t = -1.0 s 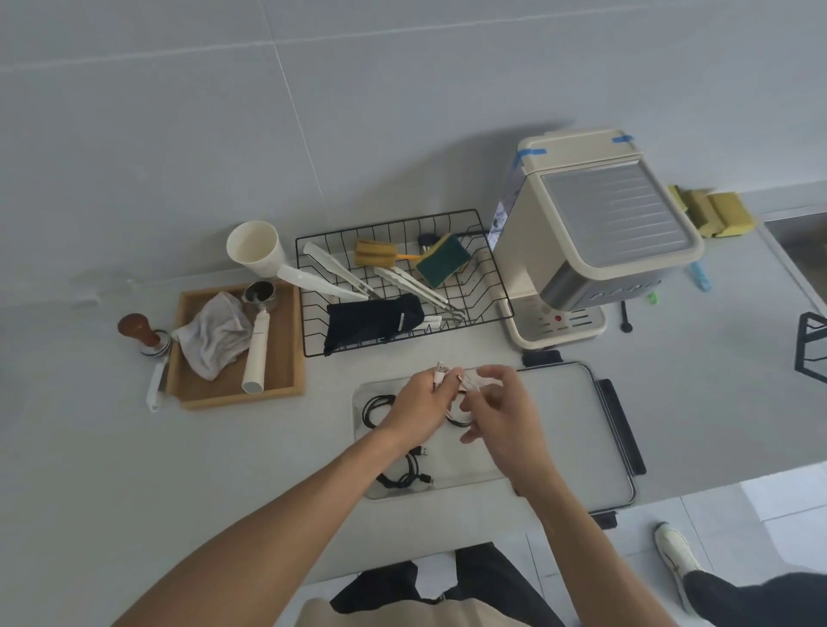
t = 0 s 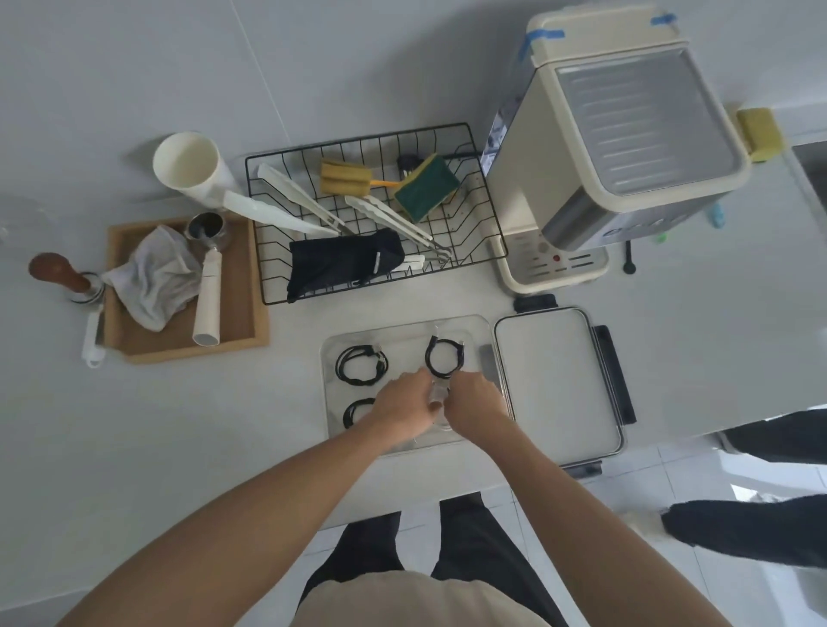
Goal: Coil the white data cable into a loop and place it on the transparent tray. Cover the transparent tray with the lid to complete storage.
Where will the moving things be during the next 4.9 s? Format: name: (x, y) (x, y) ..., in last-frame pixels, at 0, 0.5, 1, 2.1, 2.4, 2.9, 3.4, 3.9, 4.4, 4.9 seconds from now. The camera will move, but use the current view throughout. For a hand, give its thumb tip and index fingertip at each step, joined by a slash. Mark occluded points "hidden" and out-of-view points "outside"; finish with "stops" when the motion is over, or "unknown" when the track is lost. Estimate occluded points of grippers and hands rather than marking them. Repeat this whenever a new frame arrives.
transparent lid with black latches: (558, 385) (558, 385) (566, 386) (664, 332) (584, 269) (419, 382) (421, 380) (417, 391) stops
left hand: (439, 399)/(427, 387) (427, 391)/(422, 380) (558, 410)/(561, 394) (620, 313)/(618, 268) (469, 264)/(464, 264) (329, 391)/(319, 396) (332, 384)/(320, 405) (325, 397)/(306, 421) (323, 400)/(299, 394) (363, 407)/(326, 364)
right hand: (456, 401)/(459, 395) (465, 397)/(466, 393) (564, 474)/(574, 410) (794, 356)/(805, 348) (758, 268)/(719, 281) (508, 350)/(510, 381) (508, 355)/(527, 383) (510, 363)/(527, 391) (500, 362)/(510, 368) (485, 354)/(497, 335)

